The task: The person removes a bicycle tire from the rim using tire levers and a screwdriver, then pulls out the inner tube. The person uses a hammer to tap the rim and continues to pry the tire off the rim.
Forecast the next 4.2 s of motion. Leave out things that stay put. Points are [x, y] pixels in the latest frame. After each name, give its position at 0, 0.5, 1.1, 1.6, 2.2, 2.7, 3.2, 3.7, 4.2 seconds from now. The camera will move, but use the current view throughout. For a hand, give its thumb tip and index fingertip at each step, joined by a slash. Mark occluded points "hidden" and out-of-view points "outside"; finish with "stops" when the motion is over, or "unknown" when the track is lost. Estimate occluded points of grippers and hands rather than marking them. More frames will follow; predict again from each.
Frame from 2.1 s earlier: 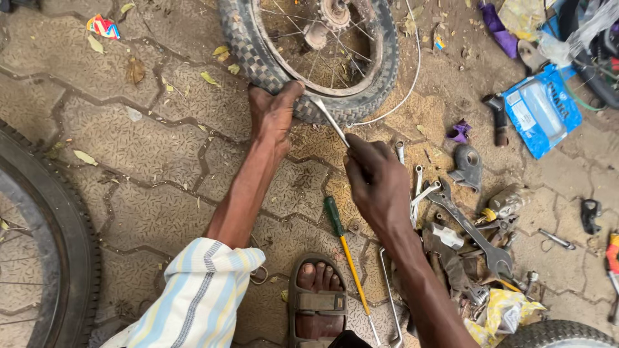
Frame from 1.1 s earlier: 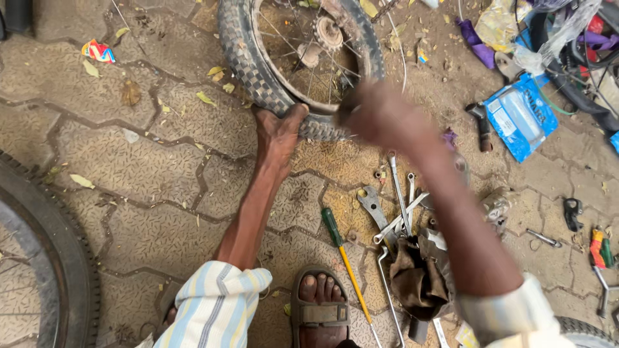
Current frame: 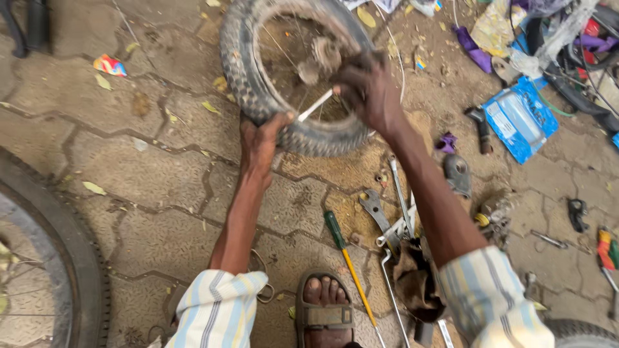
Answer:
small bicycle wheel with knobby tire: [302, 68] [304, 76] [302, 81] [308, 85] [309, 85] [304, 91] [302, 95] [295, 83] [284, 78]
flat metal tire lever with brown handle: [332, 93] [320, 111] [313, 108] [318, 110] [320, 109] [316, 113] [312, 115] [308, 105] [293, 103]
long yellow screwdriver with green handle: [352, 271] [352, 271] [352, 271] [410, 229] [346, 222] [333, 223] [314, 221] [312, 209] [346, 137]
left hand: [285, 121]/[275, 113] [290, 126]/[217, 97] [277, 125]/[226, 105] [285, 118]/[229, 98] [284, 120]/[223, 101] [281, 121]/[229, 106] [280, 120]/[222, 110] [276, 110]/[222, 98] [267, 111]/[209, 98]
right hand: [340, 82]/[334, 83] [318, 107]/[321, 100] [331, 202]/[311, 197] [437, 204]/[426, 202] [369, 265]/[369, 244] [352, 262]/[351, 247] [325, 266]/[327, 245] [321, 252]/[324, 231] [375, 144]/[374, 145]

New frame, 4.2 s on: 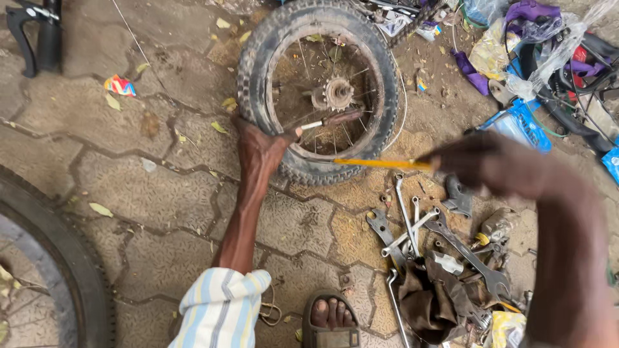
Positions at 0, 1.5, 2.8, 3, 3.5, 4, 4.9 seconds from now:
small bicycle wheel with knobby tire: [318, 93] [311, 102] [318, 105] [317, 106] [314, 105] [313, 101] [321, 103]
flat metal tire lever with brown handle: [327, 121] [317, 133] [334, 136] [334, 139] [329, 133] [324, 130] [322, 127]
long yellow screwdriver with green handle: [401, 164] [368, 128] [353, 238] [340, 236] [338, 239] [391, 150] [388, 210]
left hand: [298, 130]/[230, 114] [287, 136]/[227, 121] [291, 124]/[233, 99] [294, 121]/[231, 104] [288, 126]/[228, 104] [286, 129]/[234, 114] [260, 115]/[235, 106]
right hand: [438, 173]/[431, 172] [402, 115]/[397, 110] [370, 287]/[365, 263] [346, 289]/[349, 262] [344, 288]/[348, 256] [430, 154]/[414, 142] [407, 247]/[402, 239]

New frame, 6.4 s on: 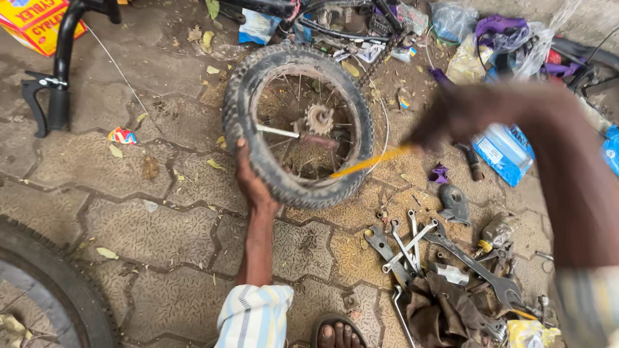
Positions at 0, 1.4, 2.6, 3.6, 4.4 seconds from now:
small bicycle wheel with knobby tire: [300, 126] [302, 127] [300, 121] [295, 127] [295, 138]
flat metal tire lever with brown handle: [299, 136] [299, 136] [299, 136] [299, 136] [288, 146]
long yellow screwdriver with green handle: [379, 159] [364, 251] [336, 242] [348, 175] [385, 239]
left hand: [241, 147]/[249, 141] [241, 153]/[255, 139] [239, 139]/[253, 135] [220, 139]/[248, 134] [219, 145]/[244, 135]
right hand: [421, 154]/[412, 153] [392, 299]/[390, 269] [357, 294]/[360, 262] [390, 172]/[383, 174] [295, 156]/[312, 144]

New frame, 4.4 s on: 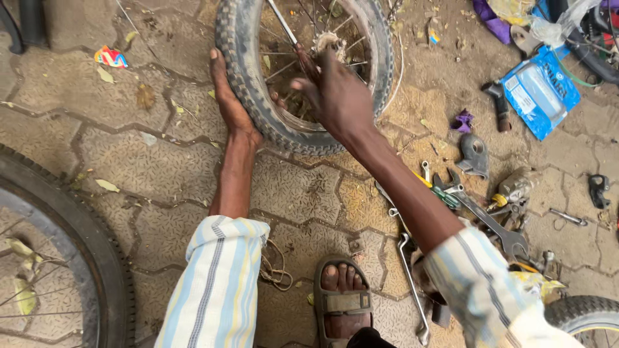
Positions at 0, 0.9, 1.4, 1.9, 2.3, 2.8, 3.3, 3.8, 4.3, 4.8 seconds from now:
flat metal tire lever with brown handle: [297, 46] [351, 152] [334, 151] [344, 111] [377, 166] [362, 199] [324, 159] [319, 148] [330, 128] [351, 166]
left hand: [212, 60]/[243, 55] [219, 32]/[247, 41] [223, 37]/[246, 44] [214, 59]/[226, 55] [193, 25]/[220, 38] [234, 64]/[224, 65] [239, 78]/[236, 71] [238, 79]/[237, 71] [233, 37]/[244, 47] [236, 99]/[235, 92]
right hand: [304, 82]/[324, 69] [354, 163]/[348, 152] [333, 162]/[332, 148] [346, 104]/[349, 109] [382, 170]/[379, 158] [370, 200]/[361, 193] [324, 181]/[322, 162] [318, 162]/[314, 140] [343, 130]/[332, 130] [358, 180]/[354, 166]

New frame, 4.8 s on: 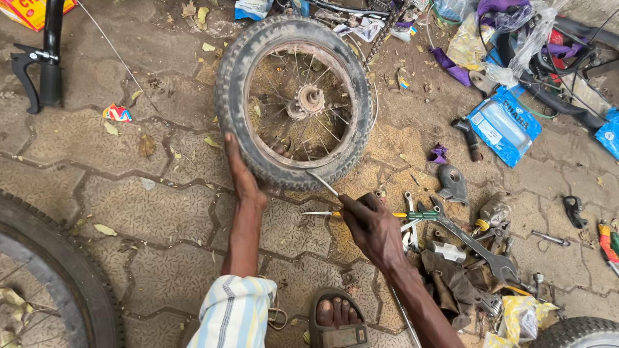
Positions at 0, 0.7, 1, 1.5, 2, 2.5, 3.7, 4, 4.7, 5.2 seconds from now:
flat metal tire lever with brown handle: [339, 196] [302, 191] [295, 190] [319, 142] [299, 187] [318, 152] [326, 166] [311, 181] [312, 137] [324, 148]
left hand: [225, 137]/[225, 131] [232, 125]/[242, 122] [232, 129]/[249, 128] [230, 131]/[244, 126] [235, 132]/[251, 130] [237, 132]/[257, 127] [241, 126]/[259, 121] [239, 135]/[259, 127] [237, 138]/[254, 125] [211, 131]/[225, 121]
right hand: [347, 211]/[343, 197] [307, 227]/[302, 192] [302, 228]/[303, 188] [329, 151]/[320, 147] [307, 230]/[305, 188] [331, 164]/[318, 156] [332, 192]/[328, 173] [312, 209]/[314, 184] [325, 158]/[317, 151] [332, 150]/[338, 164]

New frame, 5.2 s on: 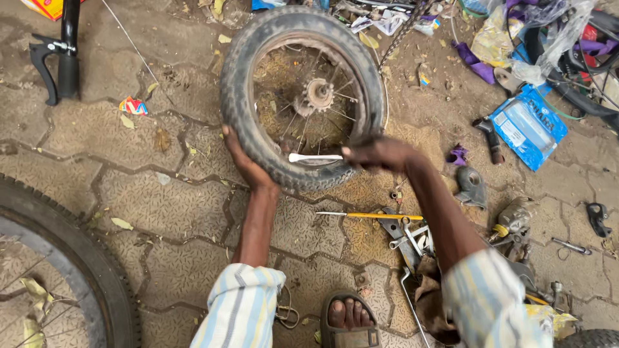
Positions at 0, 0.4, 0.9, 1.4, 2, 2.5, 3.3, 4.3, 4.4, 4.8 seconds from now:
flat metal tire lever with brown handle: [340, 157] [355, 192] [331, 184] [328, 136] [363, 235] stops
left hand: [224, 132]/[238, 120] [221, 73]/[245, 78] [223, 72]/[244, 79] [211, 94]/[226, 88] [206, 67]/[220, 73] [328, 132]/[288, 81] [325, 139]/[295, 88] [323, 135]/[300, 78] [320, 137]/[299, 81] [320, 139]/[298, 82]
right hand: [346, 153]/[352, 167] [356, 208]/[354, 190] [328, 199]/[328, 179] [330, 134]/[330, 135] [376, 206]/[376, 195] [324, 184]/[321, 160] [317, 189]/[327, 183] [316, 191]/[312, 177] [319, 191]/[314, 180] [319, 190]/[319, 177]

